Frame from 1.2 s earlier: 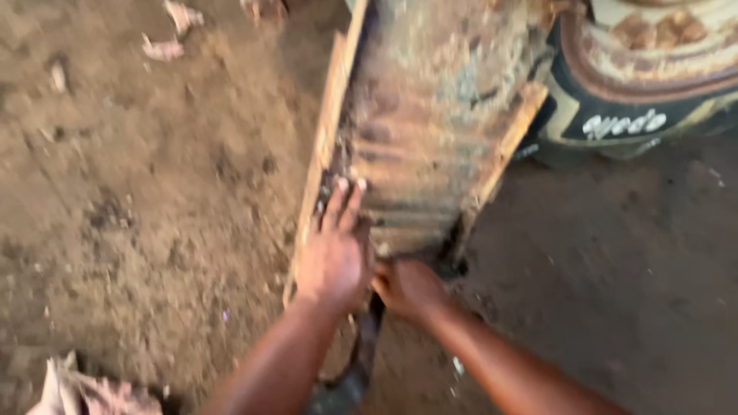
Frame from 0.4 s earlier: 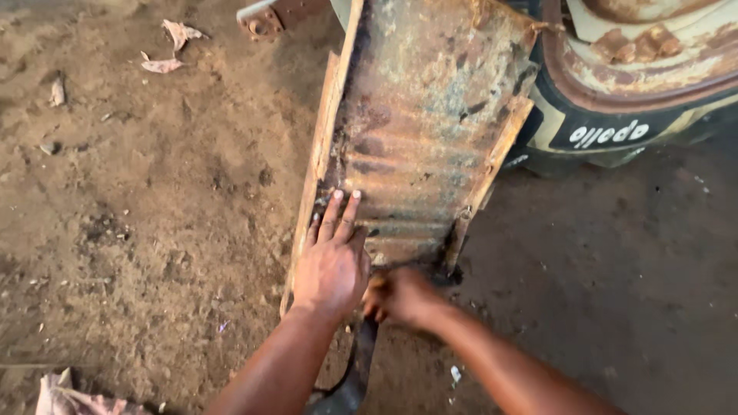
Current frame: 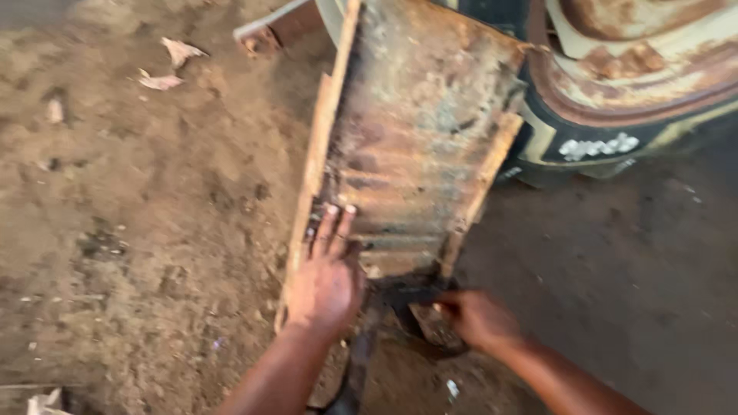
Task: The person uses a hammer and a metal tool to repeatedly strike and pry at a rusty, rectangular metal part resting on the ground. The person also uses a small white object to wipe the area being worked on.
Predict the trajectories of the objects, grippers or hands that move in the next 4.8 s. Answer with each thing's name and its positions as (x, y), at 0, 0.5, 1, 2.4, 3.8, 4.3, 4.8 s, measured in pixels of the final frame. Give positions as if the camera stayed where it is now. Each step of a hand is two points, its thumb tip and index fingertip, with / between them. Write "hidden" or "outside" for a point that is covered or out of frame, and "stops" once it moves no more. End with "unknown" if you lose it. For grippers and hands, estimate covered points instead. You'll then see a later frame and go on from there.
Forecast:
rusty ribbed metal panel with bracket: (406, 159) (406, 159) (406, 159) (406, 159) hidden (386, 175) (423, 171)
small flat metal scraper: (429, 304) (415, 302) (402, 300) (465, 291) (478, 300) hidden hidden
right hand: (443, 318)/(431, 314) (411, 308)/(415, 299) (415, 314)/(413, 309) (476, 303)/(465, 298) (498, 314)/(495, 309) (531, 258)/(534, 252) (559, 146)/(563, 147)

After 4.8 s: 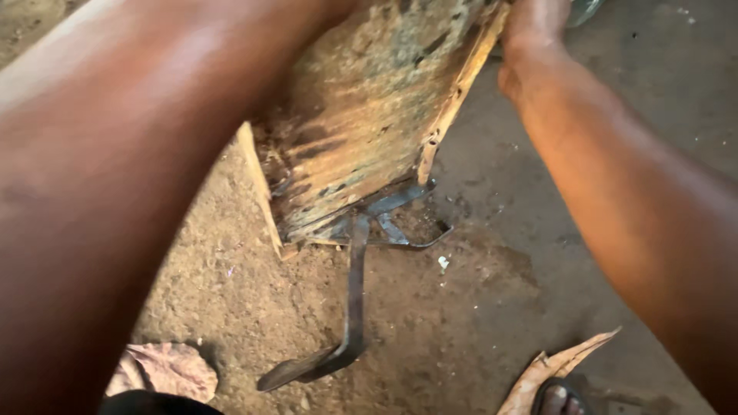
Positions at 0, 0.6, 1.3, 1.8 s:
rusty ribbed metal panel with bracket: (363, 98) (508, 43) (319, 245) (286, 318)
small flat metal scraper: hidden hidden (72, 303) (34, 279)
left hand: (341, 1)/outside outside (177, 276)/(174, 259) (126, 253)/(118, 213)
right hand: (509, 21)/(513, 21) outside outside/(60, 167) (61, 289)/(79, 261)

